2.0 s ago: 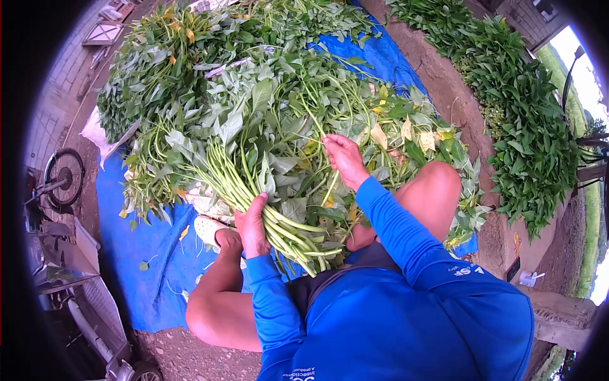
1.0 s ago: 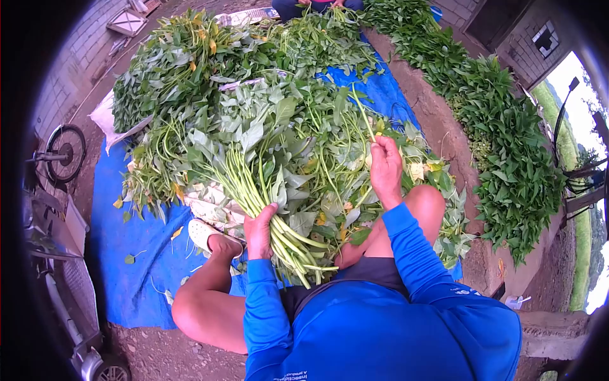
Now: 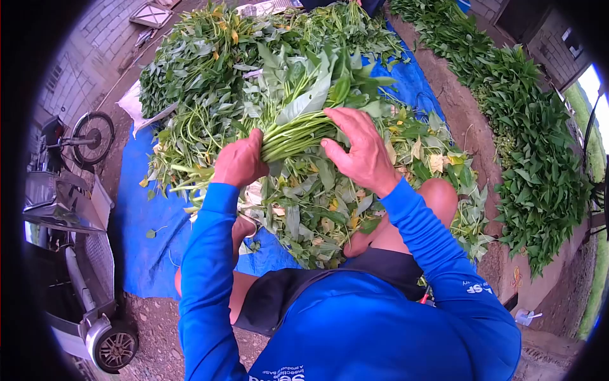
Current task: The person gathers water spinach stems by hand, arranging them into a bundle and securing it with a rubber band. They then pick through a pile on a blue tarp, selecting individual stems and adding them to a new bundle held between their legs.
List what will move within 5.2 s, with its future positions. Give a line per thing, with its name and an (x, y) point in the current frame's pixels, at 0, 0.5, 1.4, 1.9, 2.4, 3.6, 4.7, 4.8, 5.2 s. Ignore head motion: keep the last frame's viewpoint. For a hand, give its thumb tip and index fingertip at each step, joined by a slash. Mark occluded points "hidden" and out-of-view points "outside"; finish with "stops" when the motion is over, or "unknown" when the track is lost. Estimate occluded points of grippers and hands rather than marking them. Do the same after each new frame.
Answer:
bundle of water spinach: (287, 135) (302, 150) (221, 67) (209, 76) (245, 134) (270, 167) (262, 166) (259, 163) (254, 162)
single water spinach stem: hidden hidden hidden (307, 155) (340, 154) (282, 130) hidden hidden hidden
left hand: (263, 165)/(256, 144) (259, 165)/(282, 131) (212, 91)/(218, 85) (213, 91)/(213, 93) (256, 145)/(256, 146) (288, 178)/(291, 178) (275, 174)/(279, 174) (272, 171)/(276, 171) (270, 172)/(274, 170)
right hand: (330, 143)/(330, 110) (351, 142)/(337, 114) (242, 194)/(234, 182) (326, 174)/(328, 174) (350, 181)/(354, 180) (295, 155)/(297, 152) (338, 182)/(336, 175) (327, 209)/(325, 205) (319, 221)/(321, 218)

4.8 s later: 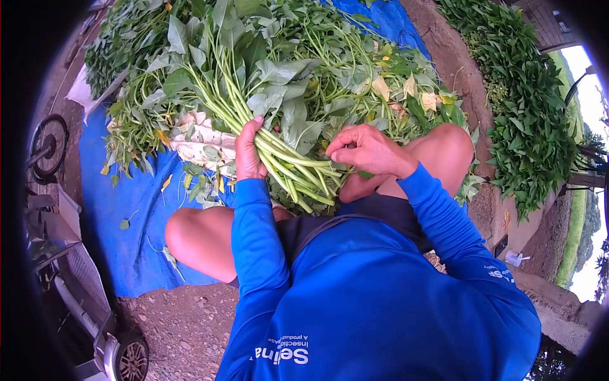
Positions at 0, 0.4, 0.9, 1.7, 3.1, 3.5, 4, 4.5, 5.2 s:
bundle of water spinach: (238, 110) (232, 110) (237, 99) (246, 106) (426, 58) (380, 155) (344, 196) stops
left hand: (257, 118)/(260, 117) (255, 118)/(258, 116) (264, 113)/(272, 108) (269, 122)/(274, 117) (386, 45)/(408, 28) (329, 166)/(338, 143) (314, 229)/(301, 209) (307, 212)/(295, 196) (278, 184)/(265, 169)
right hand: (336, 156)/(331, 151) (330, 172)/(328, 167) (315, 152)/(308, 140) (315, 163)/(313, 158) (488, 119)/(479, 103) (355, 144)/(361, 147) (348, 209)/(345, 186) (358, 229)/(351, 208) (335, 196)/(342, 180)

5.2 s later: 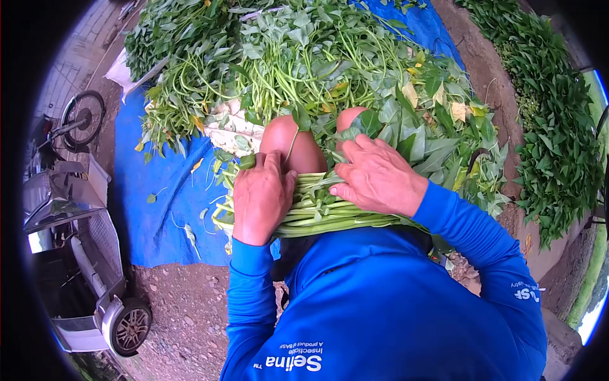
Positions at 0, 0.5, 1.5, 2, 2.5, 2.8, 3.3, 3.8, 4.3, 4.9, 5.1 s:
bundle of water spinach: (347, 190) (353, 195) (380, 199) (380, 201) (381, 204) (385, 204) (380, 192) (363, 178) (376, 193) (360, 191) (359, 192)
left hand: (288, 172)/(278, 157) (307, 204)/(304, 192) (362, 154)/(363, 167) (377, 192)/(359, 186) (378, 192)/(370, 185) (378, 187)/(373, 189) (372, 182)/(372, 177) (364, 154)/(359, 141) (348, 176)/(391, 156) (327, 171)/(323, 154) (341, 201)/(334, 166)
right hand: (340, 189)/(350, 175) (349, 204)/(352, 175) (395, 213)/(412, 193) (395, 169)/(409, 152) (389, 236)/(386, 219) (389, 237)/(387, 208) (384, 219)/(379, 200) (376, 202)/(373, 191) (370, 24)/(354, 32) (387, 186)/(360, 132) (386, 189)/(360, 132)

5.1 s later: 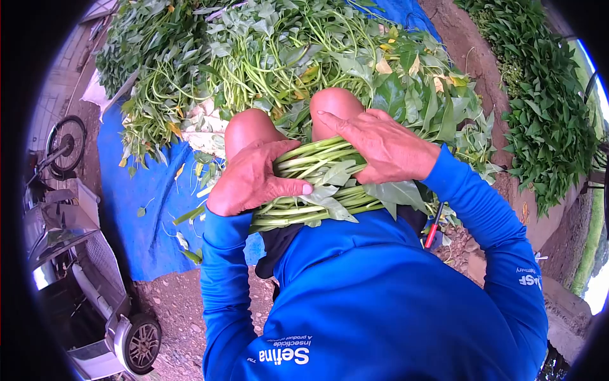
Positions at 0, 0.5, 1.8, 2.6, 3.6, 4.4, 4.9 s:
bundle of water spinach: (333, 176) (335, 180) (349, 175) (361, 172) (333, 197) (325, 170) (319, 153)
left hand: (313, 189)/(303, 153) (297, 181)/(290, 152) (312, 177)/(313, 150) (330, 210)/(331, 171) (271, 245)/(258, 208) (240, 165)/(247, 152) (304, 172)/(277, 113)
right hand: (364, 170)/(326, 113) (307, 180)/(284, 108) (373, 155)/(339, 127) (407, 147)/(395, 130) (299, 243)/(287, 199) (297, 188)/(278, 147) (283, 156)/(249, 83)

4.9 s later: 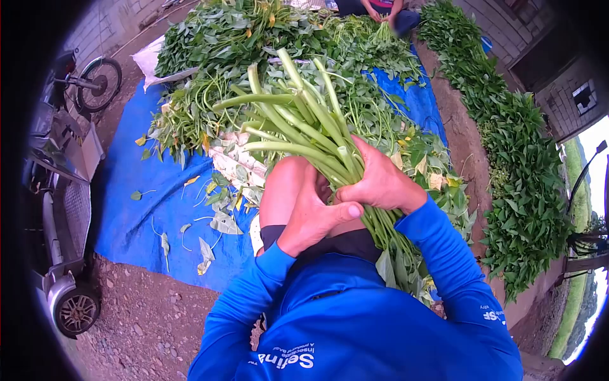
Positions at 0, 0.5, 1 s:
bundle of water spinach: (366, 195) (293, 209) (341, 256)
left hand: (363, 199)/(347, 162) (351, 217)/(370, 169) (377, 259)/(381, 242)
right hand: (341, 191)/(332, 136) (335, 242)/(348, 199) (404, 219)/(402, 212)

